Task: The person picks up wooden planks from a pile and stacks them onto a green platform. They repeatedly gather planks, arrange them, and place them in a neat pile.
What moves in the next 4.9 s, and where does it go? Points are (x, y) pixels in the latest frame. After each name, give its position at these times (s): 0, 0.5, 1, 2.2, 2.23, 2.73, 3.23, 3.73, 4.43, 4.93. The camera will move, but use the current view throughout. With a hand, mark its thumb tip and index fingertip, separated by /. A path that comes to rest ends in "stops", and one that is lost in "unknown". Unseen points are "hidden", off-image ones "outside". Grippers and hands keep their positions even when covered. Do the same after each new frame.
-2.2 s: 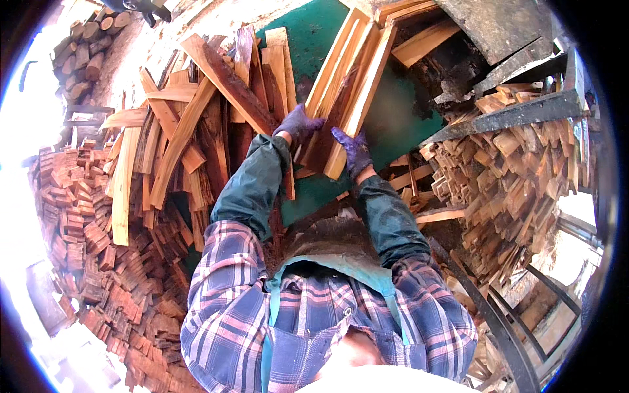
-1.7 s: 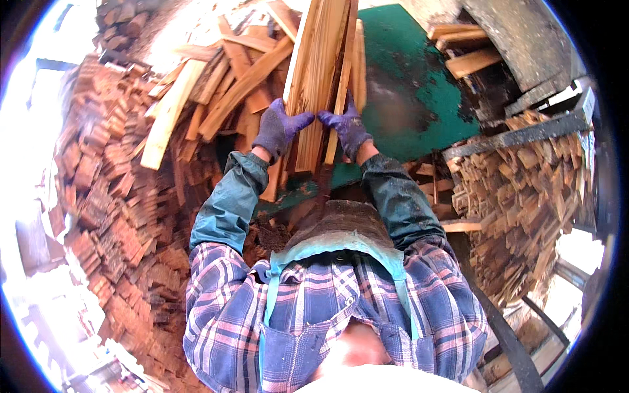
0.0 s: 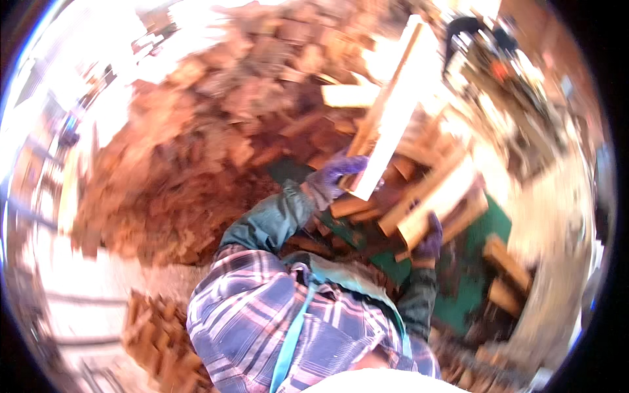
bundle of light wooden planks: (391, 108) (195, 13) hidden hidden hidden hidden hidden hidden hidden hidden
wide light wooden plank: (437, 201) (423, 201) (440, 263) hidden hidden hidden hidden hidden hidden hidden
bark-edged tapered plank: hidden (463, 168) (463, 168) (466, 198) (467, 196) (437, 278) (352, 392) hidden hidden hidden
pair of orange wooden planks: (506, 260) (506, 260) (506, 260) (506, 260) (506, 260) (506, 260) (506, 260) (500, 266) (495, 304) (454, 245)
left hand: (359, 155)/(377, 157) (233, 22)/(233, 17) (387, 255)/(396, 249) (416, 201)/(422, 200) (416, 201)/(423, 200) (382, 267)/(390, 268) (407, 261)/(407, 260) (477, 255)/(501, 248) (448, 290)/(444, 274) (401, 249)/(406, 230)
right hand: (432, 214)/(417, 201) (414, 209)/(405, 200) (428, 278)/(428, 267) (402, 311)/(398, 301) (407, 308)/(404, 297) (446, 308)/(444, 297) (336, 383)/(337, 385) (402, 348)/(399, 341) (503, 317)/(505, 325) (495, 282)/(504, 300)

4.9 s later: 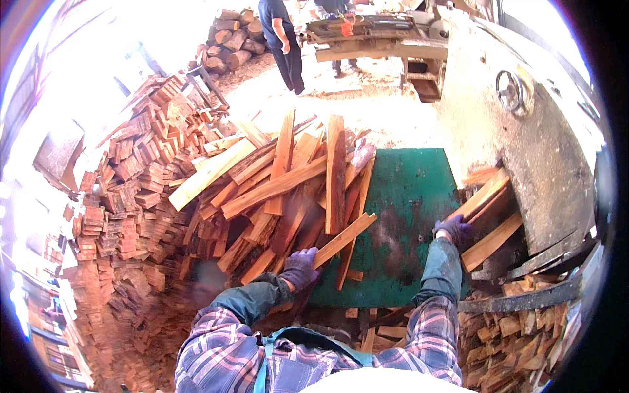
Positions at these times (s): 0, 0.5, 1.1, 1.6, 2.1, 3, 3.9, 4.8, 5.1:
pair of orange wooden planks: (339, 243) (334, 241) (326, 242) (337, 239) (337, 249) (369, 257) (263, 234) (71, 168) (73, 172)
brown plank with dark bark edge: (491, 242) (491, 242) (491, 242) (491, 242) (491, 242) (482, 259) (360, 245) (303, 220) (298, 218)
pale straight plank: (479, 199) (471, 204) (406, 245) (405, 247) (398, 255) (382, 257) (296, 229) (71, 173) hidden
curved plank with bark back: hidden hidden (410, 258) (423, 278) (423, 278) (423, 278) (331, 253) (344, 237) (344, 237)
left hand: (321, 267)/(314, 250) (319, 269)/(314, 250) (318, 265)/(315, 250) (314, 266)/(314, 247) (343, 257)/(340, 252) (371, 273)/(360, 245) (282, 251)/(283, 227) (55, 165)/(63, 159) (70, 182)/(67, 185)
right hand: (444, 216)/(469, 221) (433, 234)/(454, 231) (377, 296)/(394, 281) (395, 281)/(413, 272) (379, 278)/(395, 267) (449, 288)/(472, 280) (328, 286)/(353, 272) (309, 259)/(304, 254) (303, 261)/(298, 253)

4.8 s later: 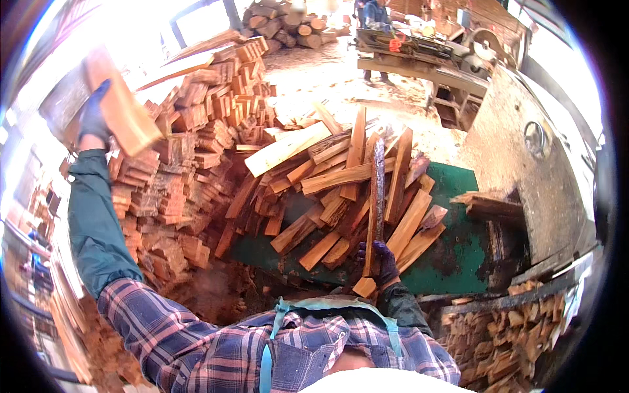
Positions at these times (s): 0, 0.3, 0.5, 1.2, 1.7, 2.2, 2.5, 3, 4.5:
pair of orange wooden planks: (123, 103) (111, 117) hidden hidden hidden hidden hidden hidden hidden
brown plank with dark bark edge: (375, 206) (375, 202) (384, 201) (430, 241) (430, 238) (418, 222) (361, 183) (374, 179) hidden
curved plank with bark back: (408, 226) (408, 226) (408, 226) (405, 227) (403, 234) (400, 213) (332, 181) (312, 169) hidden
left hand: (108, 90)/(116, 89) (105, 127)/(100, 131) (124, 92)/(118, 84) (386, 271)/(376, 247) (397, 264)/(384, 256) (379, 251)/(374, 236) (320, 193)/(324, 193) (309, 174)/(307, 166) (455, 187)/(457, 188)
right hand: (376, 244)/(368, 239) (374, 243)/(365, 237) (384, 246)/(380, 234) (396, 272)/(408, 266) (406, 259)/(397, 258) (393, 246)/(384, 244) (353, 194)/(346, 195) (359, 207)/(364, 200) (466, 227)/(458, 218)

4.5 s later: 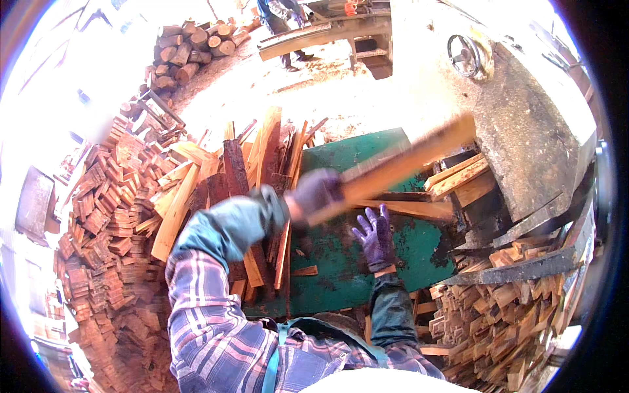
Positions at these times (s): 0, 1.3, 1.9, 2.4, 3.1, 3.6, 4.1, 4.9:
reddish wooden offcut: (408, 208) (364, 107) hidden hidden hidden hidden hidden hidden
light plank with bark strip: hidden (382, 216) (329, 247) (409, 170) (373, 241) (343, 261) (337, 248) hidden
light flat plank: hidden hidden (431, 185) (431, 185) (373, 258) (347, 279) stops
wide plank with rough bark edge: hidden hidden (450, 209) (456, 197) (395, 250) (374, 269) (395, 263) (347, 269)
left hand: (342, 188)/(347, 187) (315, 174)/(316, 159) (326, 274)/(331, 250) (400, 200)/(396, 173) (369, 285)/(377, 276) (339, 274)/(347, 271) (335, 268)/(337, 256) (350, 273)/(354, 269)
right hand: (386, 223)/(379, 209) (334, 247)/(342, 230) (338, 253)/(340, 253) (417, 238)/(438, 234) (374, 291)/(392, 276) (361, 303)/(383, 292) (389, 307)/(413, 293) (340, 306)/(364, 293)

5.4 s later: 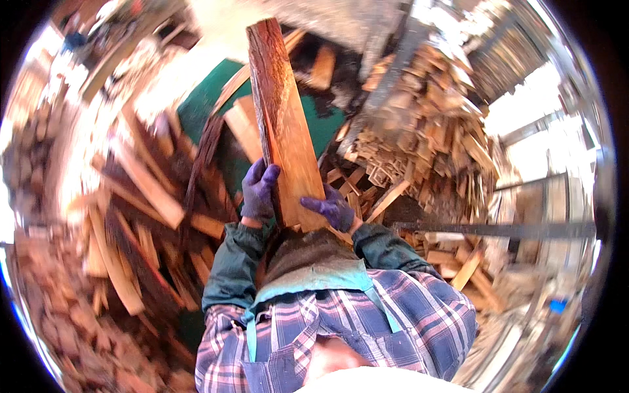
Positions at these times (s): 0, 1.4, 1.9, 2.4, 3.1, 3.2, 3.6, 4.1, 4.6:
light flat plank: (244, 128) (277, 157) (272, 160) (156, 183) hidden hidden hidden hidden hidden
broad orange slab: hidden (269, 68) (269, 68) (269, 68) (269, 68) (269, 68) (267, 74) (293, 106) (181, 135)
wide wood-grained plank: hidden (327, 90) (327, 90) (327, 90) (327, 90) (327, 90) (333, 91) (323, 105) (315, 116)
left hand: (278, 164)/(280, 154) (280, 174)/(266, 169) (284, 172)/(277, 167) (183, 214)/(153, 201) (53, 262)/(55, 260) (107, 217)/(107, 212) (243, 110)/(226, 92) (289, 135)/(279, 136) (204, 188)/(196, 180)
right hand: (307, 199)/(304, 186) (338, 179)/(336, 182) (296, 176)/(291, 187) (232, 204)/(221, 201) (308, 159)/(300, 161) (320, 147)/(317, 148) (323, 122)/(339, 108) (318, 132)/(327, 114) (203, 182)/(203, 167)

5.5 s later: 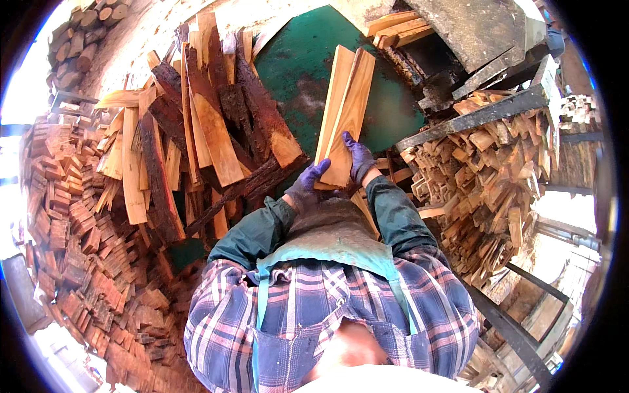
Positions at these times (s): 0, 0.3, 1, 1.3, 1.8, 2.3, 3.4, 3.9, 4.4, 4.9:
wide wood-grained plank: (350, 118) (349, 127) (461, 318) (446, 365) (444, 323) (444, 323) (444, 323) (444, 323) (444, 323) hidden
narrow pale plank: (333, 106) (327, 119) (304, 108) (297, 107) (306, 104) (328, 151) (328, 151) (328, 151) (328, 151) hidden
orange plank with dark tip: hidden hidden (449, 316) (449, 316) (449, 316) (449, 316) (452, 291) (461, 302) (458, 299) hidden
left hand: (325, 161)/(338, 164) (325, 172)/(329, 167) (311, 117)/(322, 132) (302, 118)/(313, 129) (304, 114)/(309, 124) (370, 249)/(372, 242) (464, 284)/(461, 276) (447, 294)/(453, 284) (446, 302)/(452, 294) (439, 296)/(441, 290)
right hand: (346, 132)/(338, 140) (345, 146)/(338, 150) (443, 309)/(445, 307) (446, 360)/(443, 355) (408, 345)/(410, 341) (464, 318)/(463, 318) (429, 323)/(430, 322) (430, 319)/(427, 320) (419, 366)/(420, 372) (425, 359)/(424, 362)

